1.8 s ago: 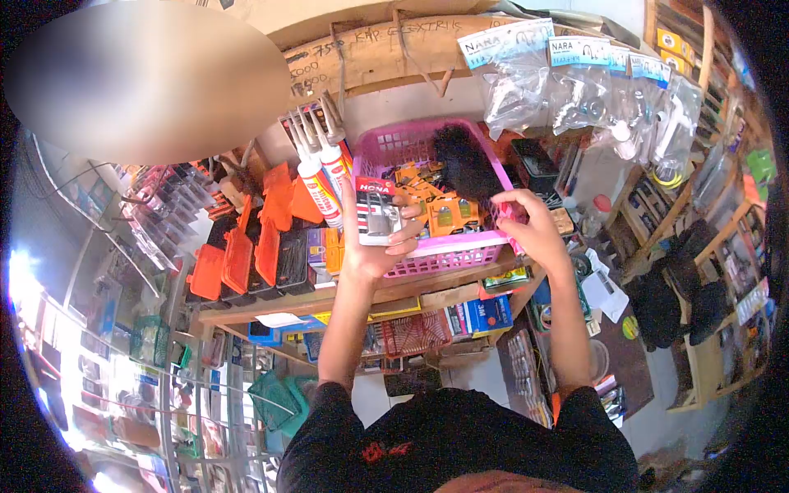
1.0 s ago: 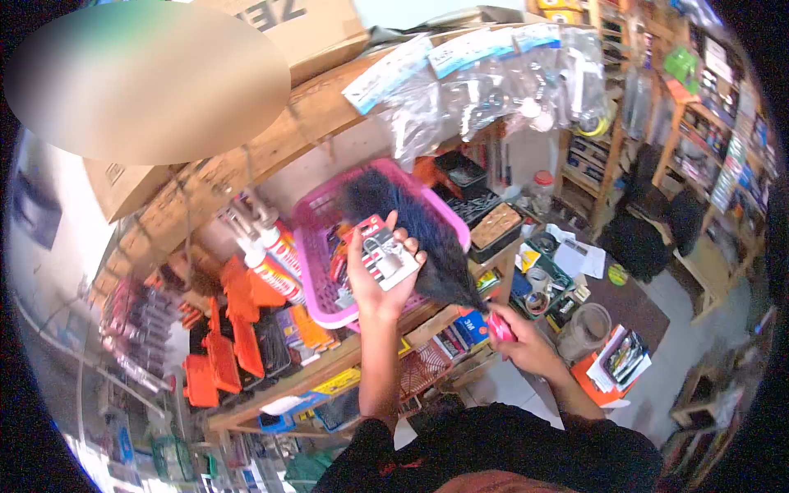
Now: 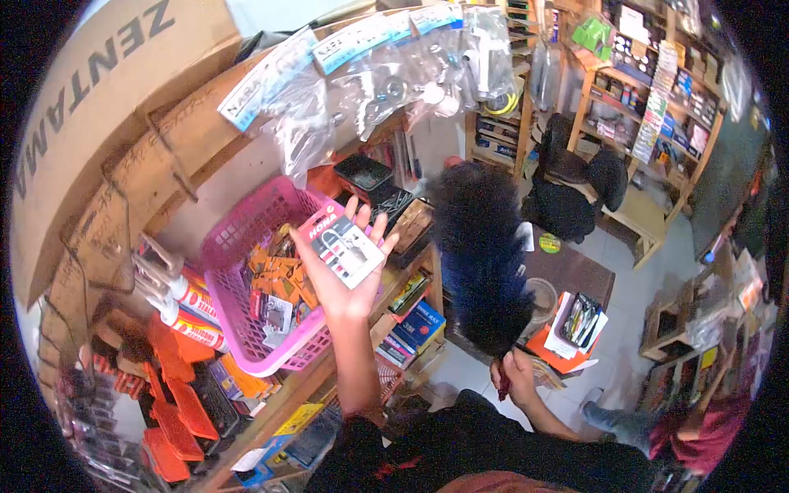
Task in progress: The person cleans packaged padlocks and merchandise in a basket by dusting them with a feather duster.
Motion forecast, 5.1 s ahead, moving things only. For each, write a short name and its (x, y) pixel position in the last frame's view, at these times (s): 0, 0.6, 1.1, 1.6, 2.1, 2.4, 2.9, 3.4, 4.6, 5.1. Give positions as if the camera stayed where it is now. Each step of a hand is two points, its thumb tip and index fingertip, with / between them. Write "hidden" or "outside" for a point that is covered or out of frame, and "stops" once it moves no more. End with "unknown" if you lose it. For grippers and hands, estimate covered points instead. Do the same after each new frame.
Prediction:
packaged padlock on red and white card: (341, 245) (351, 245) hidden hidden hidden (433, 278) hidden hidden hidden (501, 323)
black feather duster with pink handle: (483, 261) (429, 293) (393, 296) (419, 287) (436, 311) (474, 316) (466, 353) (468, 371) (496, 337) (500, 338)
left hand: (292, 230)/(352, 199) (310, 223)/(365, 204) (304, 237)/(356, 206) (348, 250)/(385, 238) (369, 288)/(409, 265) (406, 282)/(448, 255) (452, 331)/(465, 300) (438, 385)/(449, 347) (474, 319)/(494, 292) (475, 313)/(491, 286)
right hand: (506, 354)/(498, 372) (471, 362)/(475, 374) (457, 349)/(464, 363) (468, 344)/(479, 356) (482, 366)/(489, 380) (515, 359)/(522, 372) (528, 373)/(533, 378) (535, 370)/(540, 371) (565, 353)/(569, 359) (559, 363)/(563, 372)

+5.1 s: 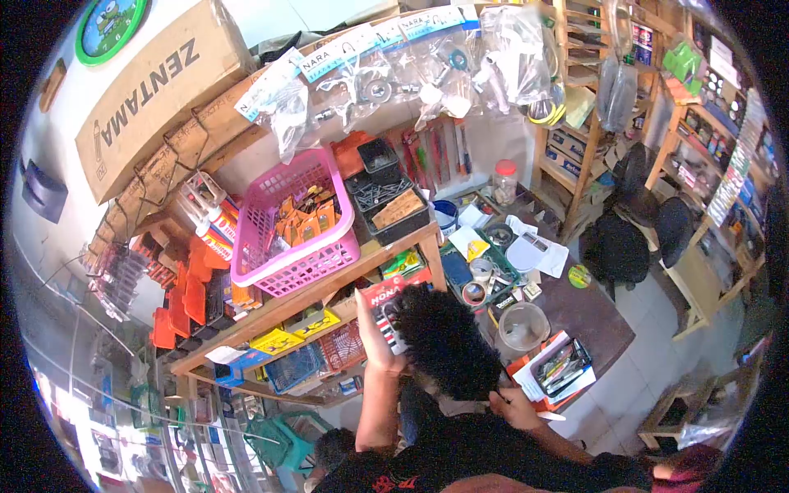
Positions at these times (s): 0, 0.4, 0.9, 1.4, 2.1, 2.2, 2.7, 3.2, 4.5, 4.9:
packaged padlock on red and white card: (388, 312) (406, 310) (397, 286) (345, 310) (342, 305) (351, 308) (403, 274) (369, 314) hidden hidden
black feather duster with pink handle: (448, 343) (458, 331) (446, 345) (420, 358) (431, 343) (445, 335) (429, 336) (410, 367) (378, 314) (353, 317)
left hand: (362, 291)/(397, 278) (383, 291)/(417, 271) (345, 280)/(401, 253) (301, 304)/(348, 282) (284, 292)/(352, 275) (289, 291)/(358, 272) (352, 286)/(426, 275) (330, 314)/(388, 290) (372, 288)/(400, 282) (295, 275)/(324, 253)
right hand: (491, 395)/(496, 407) (492, 397)/(496, 410) (487, 403)/(495, 411) (471, 411)/(481, 418) (481, 406)/(493, 413) (484, 406)/(497, 414) (475, 405)/(489, 411) (469, 408)/(484, 413) (445, 357)/(463, 367) (422, 353)/(442, 360)

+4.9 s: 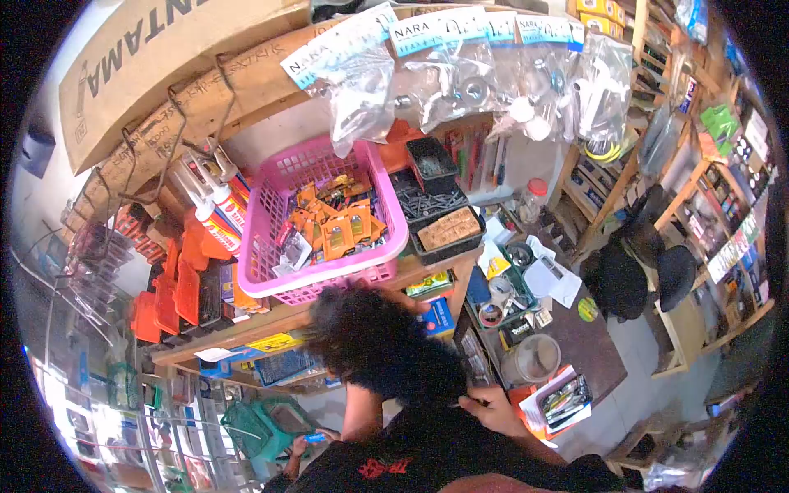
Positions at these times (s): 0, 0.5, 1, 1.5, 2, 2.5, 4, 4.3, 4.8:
packaged padlock on red and white card: hidden (292, 243) (314, 222) (317, 221) hidden hidden hidden (314, 199) (322, 192)
black feather duster with pink handle: (388, 348) (385, 295) (400, 255) (403, 252) (398, 261) (402, 253) (395, 274) (383, 280) (393, 268)
left hand: (340, 310)/(374, 280) (253, 250)/(320, 218) (281, 201)/(343, 179) (296, 189)/(353, 178) (317, 186)/(368, 180) (312, 185)/(362, 178) (298, 186)/(357, 188) (298, 189)/(349, 199) (324, 196)/(336, 185)
right hand: (464, 395)/(482, 403) (448, 368)/(464, 380) (437, 345)/(448, 364) (442, 335)/(451, 356) (441, 339)/(449, 360) (437, 338)/(445, 359) (431, 359)/(438, 378) (429, 363)/(439, 382) (436, 352)/(441, 374)

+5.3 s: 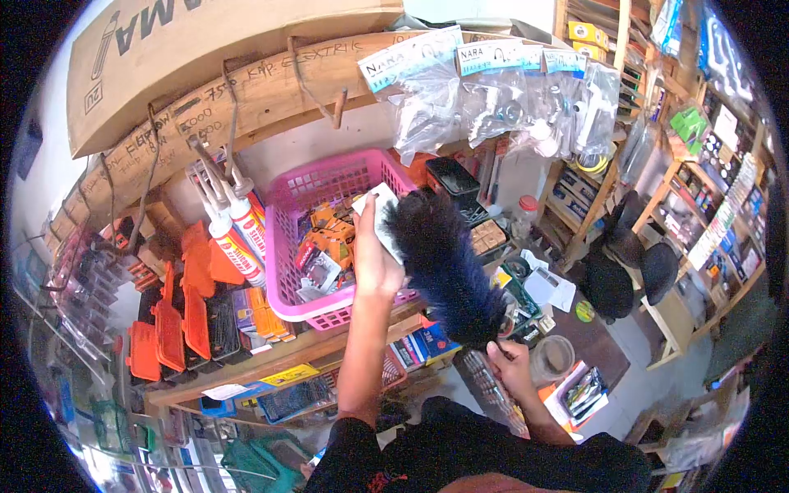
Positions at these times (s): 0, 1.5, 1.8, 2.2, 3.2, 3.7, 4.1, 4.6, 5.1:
packaged padlock on red and white card: (383, 222) hidden hidden (388, 230) (385, 221) (384, 217) (389, 212) (394, 207) (400, 202)
black feather duster with pink handle: (446, 269) (424, 269) (423, 265) (438, 253) (420, 265) (425, 248) (410, 258) (429, 264) (422, 296)
left hand: (365, 198)/(392, 194) (359, 192)/(407, 192) (365, 193)/(407, 186) (372, 191)/(410, 182) (372, 194)/(399, 182) (370, 197)/(397, 184) (360, 206)/(401, 191) (402, 196)/(423, 195) (376, 187)/(417, 193)
right hand: (487, 348)/(493, 366) (471, 344)/(478, 364) (470, 340)/(477, 359) (477, 333)/(481, 348) (477, 334)/(488, 354) (463, 332)/(470, 352) (464, 332)/(474, 352) (464, 346)/(460, 326) (463, 397)/(471, 404)

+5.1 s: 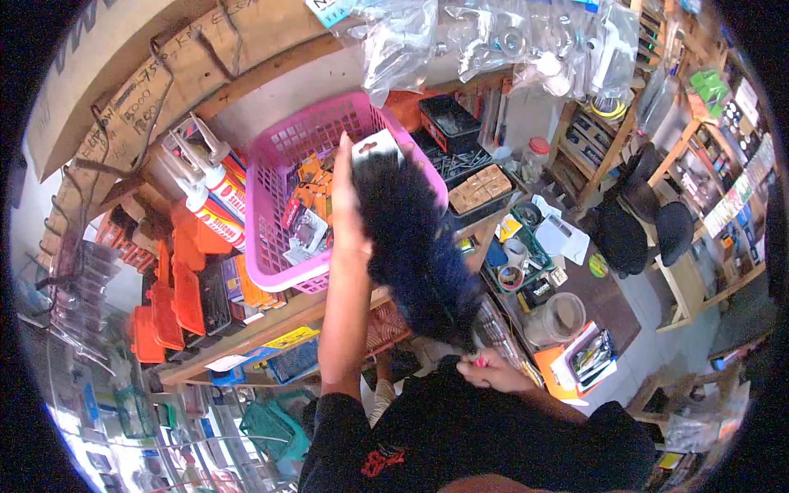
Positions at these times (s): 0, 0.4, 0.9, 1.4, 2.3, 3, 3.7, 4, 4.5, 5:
packaged padlock on red and white card: (375, 150) (385, 153) (398, 158) (402, 154) (390, 160) (395, 157) (399, 154) (396, 145) (378, 179) (385, 181)
black feather duster with pink handle: (417, 253) (413, 234) (419, 256) (414, 256) (423, 234) (411, 225) (415, 249) (405, 247) (402, 235) (408, 224)
left hand: (344, 137)/(396, 139) (335, 140)/(403, 136) (343, 135)/(428, 145) (352, 134)/(425, 139) (362, 141)/(414, 131) (363, 140)/(414, 138) (366, 139)/(418, 141) (362, 137)/(417, 139) (359, 139)/(413, 138) (365, 137)/(416, 135)
right hand: (460, 367)/(469, 374) (457, 351)/(468, 362) (446, 355)/(450, 362) (442, 352)/(448, 360) (435, 346)/(434, 351) (427, 350)/(427, 348) (432, 353)/(426, 351) (420, 359)/(425, 363) (422, 356)/(426, 363) (427, 354)/(422, 359)

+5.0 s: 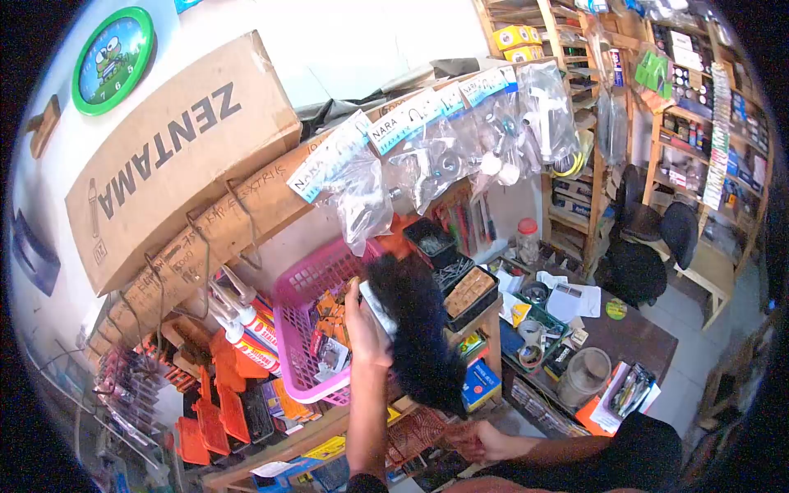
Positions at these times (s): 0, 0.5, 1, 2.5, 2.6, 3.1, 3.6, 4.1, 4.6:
packaged padlock on red and white card: (376, 308) (377, 303) hidden (344, 316) (346, 314) (352, 311) (323, 367) (211, 441) (98, 424)
black feather duster with pink handle: (417, 335) (425, 329) (418, 348) (365, 267) (371, 273) (366, 285) stops
left hand: (354, 279)/(392, 268) (355, 279)/(389, 268) (353, 282)/(395, 267) (307, 316)/(320, 292) (307, 317)/(321, 294) (308, 312)/(332, 290) (290, 354)/(289, 352) (223, 439)/(185, 423) (108, 426)/(83, 408)
right hand: (452, 437)/(449, 443) (467, 430)/(461, 434) (469, 440)/(477, 441) (425, 307)/(421, 307) (412, 303)/(410, 286) (398, 303)/(399, 285) (357, 386)/(340, 361) (295, 429)/(275, 407) (301, 400)/(292, 386)

